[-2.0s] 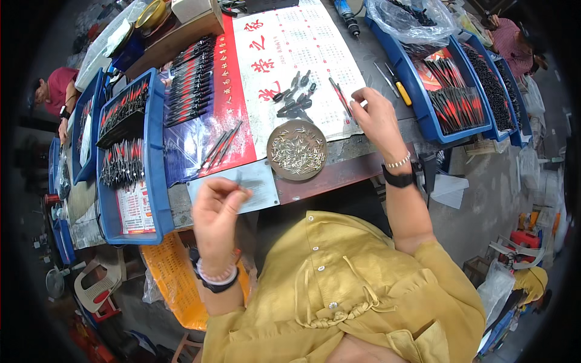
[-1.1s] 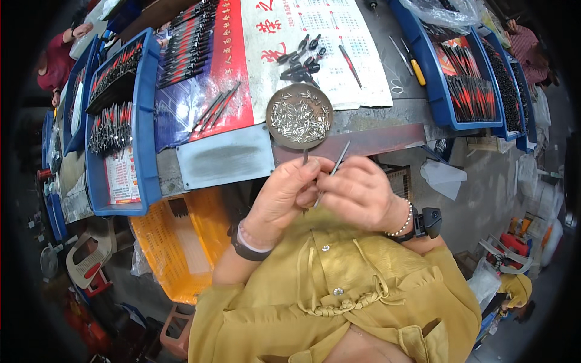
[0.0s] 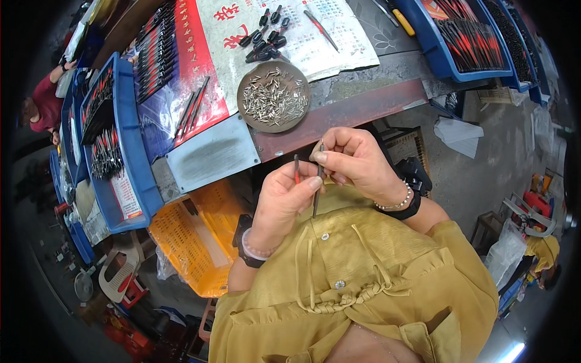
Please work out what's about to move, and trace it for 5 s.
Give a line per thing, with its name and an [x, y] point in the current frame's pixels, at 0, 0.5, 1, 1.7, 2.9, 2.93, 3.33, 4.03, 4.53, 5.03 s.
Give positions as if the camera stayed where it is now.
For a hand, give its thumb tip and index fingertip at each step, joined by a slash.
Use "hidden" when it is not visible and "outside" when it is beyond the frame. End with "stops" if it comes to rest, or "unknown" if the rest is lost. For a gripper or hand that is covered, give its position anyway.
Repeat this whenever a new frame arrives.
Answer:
black and red compass leg: [297, 174] [296, 158] [290, 154] [299, 161] [310, 200] [311, 200] [313, 185] [301, 172] [277, 168] [261, 168]
black and red compass leg: [319, 178] [316, 154] [336, 163] [316, 173] [314, 197] [314, 196] [315, 182] [307, 170] [283, 168] [267, 169]
left hand: [314, 178]/[317, 174] [309, 161]/[314, 163] [287, 161]/[301, 146] [298, 172]/[302, 162] [315, 173]/[316, 174] [314, 170]/[315, 173] [306, 151]/[316, 161] [287, 134]/[315, 145] [264, 153]/[289, 167] [250, 155]/[272, 169]
right hand: [321, 156]/[320, 159] [328, 195]/[318, 189] [331, 152]/[329, 145] [312, 160]/[310, 157] [314, 158]/[320, 163] [312, 155]/[319, 161] [305, 139]/[321, 145] [300, 135]/[309, 142] [315, 65]/[307, 55] [303, 44]/[292, 34]

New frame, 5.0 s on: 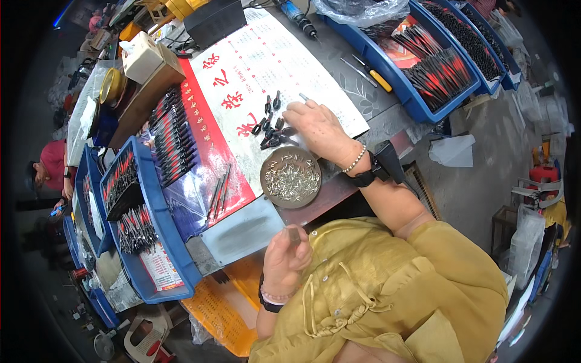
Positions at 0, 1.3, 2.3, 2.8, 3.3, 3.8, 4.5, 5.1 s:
black and red compass leg: [292, 237] [331, 243] [324, 242] [303, 250] [297, 254] [296, 254] [305, 250] [310, 250]
black and red compass leg: [297, 237] [335, 242] [327, 240] [306, 249] [300, 253] [299, 253] [308, 248] [313, 248]
black plastic compass head cap: hidden [333, 217] [322, 224] [300, 237] [294, 241] [293, 241] [301, 236] [307, 234]
left hand: [282, 229]/[301, 237] [322, 229]/[341, 232] [310, 226]/[328, 230] [292, 240]/[310, 241] [285, 246]/[305, 245] [285, 246]/[304, 245] [292, 241]/[311, 240] [299, 238]/[317, 240]
right hand: [304, 125]/[293, 118] [333, 194]/[327, 203] [365, 257]/[370, 243] [400, 343]/[399, 345] outside outside [294, 222]/[286, 218] outside

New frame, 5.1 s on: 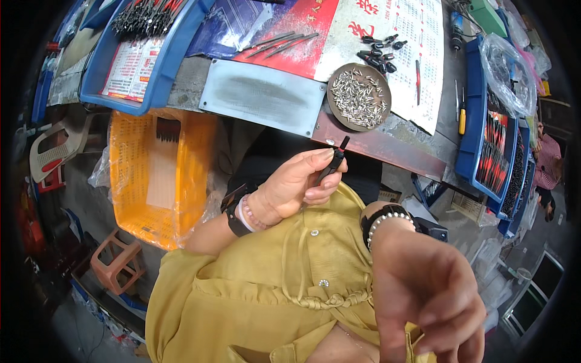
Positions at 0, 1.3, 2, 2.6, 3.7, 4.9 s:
black and red compass leg: [325, 172] [331, 158] [333, 165] [329, 162] [318, 156] [340, 170]
black and red compass leg: [330, 173] [336, 159] [338, 165] [334, 162] [323, 156] [342, 171]
black plastic compass head cap: [339, 155] [343, 141] [343, 147] [338, 146] [327, 134] [355, 148]
left hand: [326, 151]/[341, 169] [331, 137]/[347, 155] [331, 143]/[346, 158] [323, 135]/[339, 154] [314, 127]/[334, 140] [344, 142]/[353, 150]
right hand: outside [365, 96]/[360, 93] [346, 125]/[336, 134] [345, 119]/[334, 130] [367, 98]/[370, 97] [360, 159]/[368, 155]

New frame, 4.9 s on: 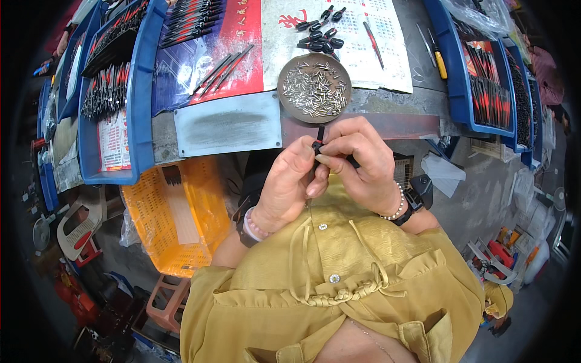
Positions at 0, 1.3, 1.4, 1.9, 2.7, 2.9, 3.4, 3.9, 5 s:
black and red compass leg: [311, 172] [320, 179] [317, 182] [317, 180] [297, 173] [300, 172] [305, 173] [309, 174] [319, 190]
black and red compass leg: [314, 172] [323, 179] [320, 182] [321, 181] [301, 171] [304, 171] [309, 171] [313, 174] [323, 189]
black plastic compass head cap: [318, 146] [329, 147] [327, 151] [329, 155] [302, 148] [305, 149] [310, 151] [315, 153] [330, 164]
small silver screw: hidden hidden hidden hidden hidden [321, 81] [318, 144] [319, 154] hidden
left hand: [304, 145]/[320, 146] [317, 152]/[332, 148] [317, 155]/[331, 148] [316, 154]/[336, 150] [287, 142]/[309, 153] [290, 142]/[314, 152] [294, 145]/[319, 153] [299, 152]/[314, 145] [319, 159]/[339, 173]
right hand: [327, 154]/[331, 149] [329, 149]/[321, 145] [328, 154]/[318, 146] [331, 147]/[323, 143] [324, 85]/[328, 83] [326, 89]/[331, 83] [338, 143]/[337, 136] [326, 166]/[333, 157] [337, 144]/[327, 153]

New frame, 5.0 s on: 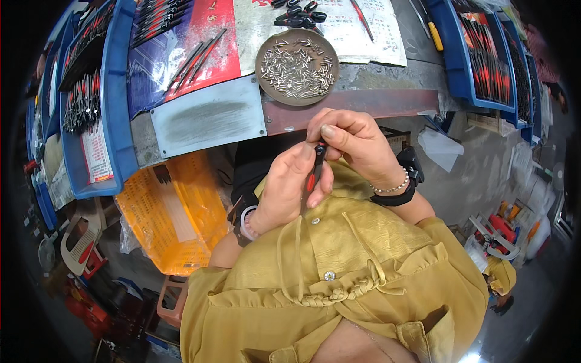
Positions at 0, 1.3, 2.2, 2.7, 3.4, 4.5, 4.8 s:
black and red compass leg: [310, 180] [320, 189] [312, 172] [311, 177] [309, 185] [311, 177] [311, 173]
black and red compass leg: [315, 179] [324, 190] [316, 171] [315, 176] [314, 184] [316, 176] [316, 172]
black plastic compass head cap: [320, 151] [339, 165] [319, 150] [315, 151] [316, 163] [319, 159] [318, 153]
left hand: [308, 146]/[331, 159] [327, 164]/[348, 176] [304, 145]/[330, 158] [308, 153]/[326, 164] [300, 159]/[327, 170] [299, 153]/[324, 165] [297, 150]/[321, 162]
right hand: [326, 128]/[316, 138] [357, 147]/[335, 149] [322, 125]/[311, 139] [317, 135]/[308, 144] [316, 142]/[306, 149] [318, 136]/[310, 149] [319, 128]/[309, 140]

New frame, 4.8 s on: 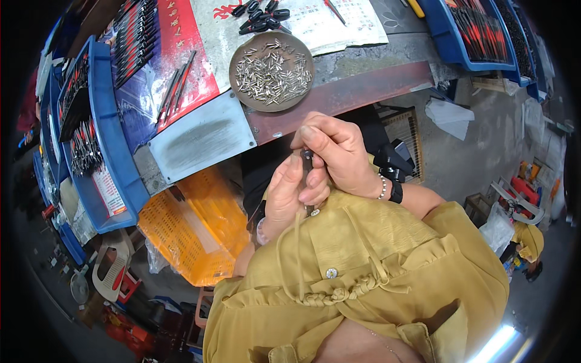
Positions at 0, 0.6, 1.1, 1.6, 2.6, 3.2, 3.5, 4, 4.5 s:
black and red compass leg: [304, 177] [301, 172] [301, 189] hidden hidden [303, 185] [304, 186] [303, 188] [299, 193]
black and red compass leg: [309, 174] [306, 170] [304, 186] hidden hidden [308, 184] [309, 185] [306, 188] [302, 191]
left hand: [286, 156]/[313, 164] [283, 150]/[309, 159] [295, 157]/[316, 166] [303, 176]/[324, 163] [309, 166]/[325, 170] [293, 154]/[323, 169] [294, 157]/[322, 172] [297, 152]/[321, 163] [290, 161]/[314, 176]
right hand: [302, 131]/[295, 144] [294, 127]/[293, 145] [293, 140]/[293, 153] [300, 164]/[299, 166] [300, 150]/[297, 155] [313, 137]/[303, 149] [309, 138]/[303, 153] [301, 133]/[297, 147] [295, 145]/[294, 159]

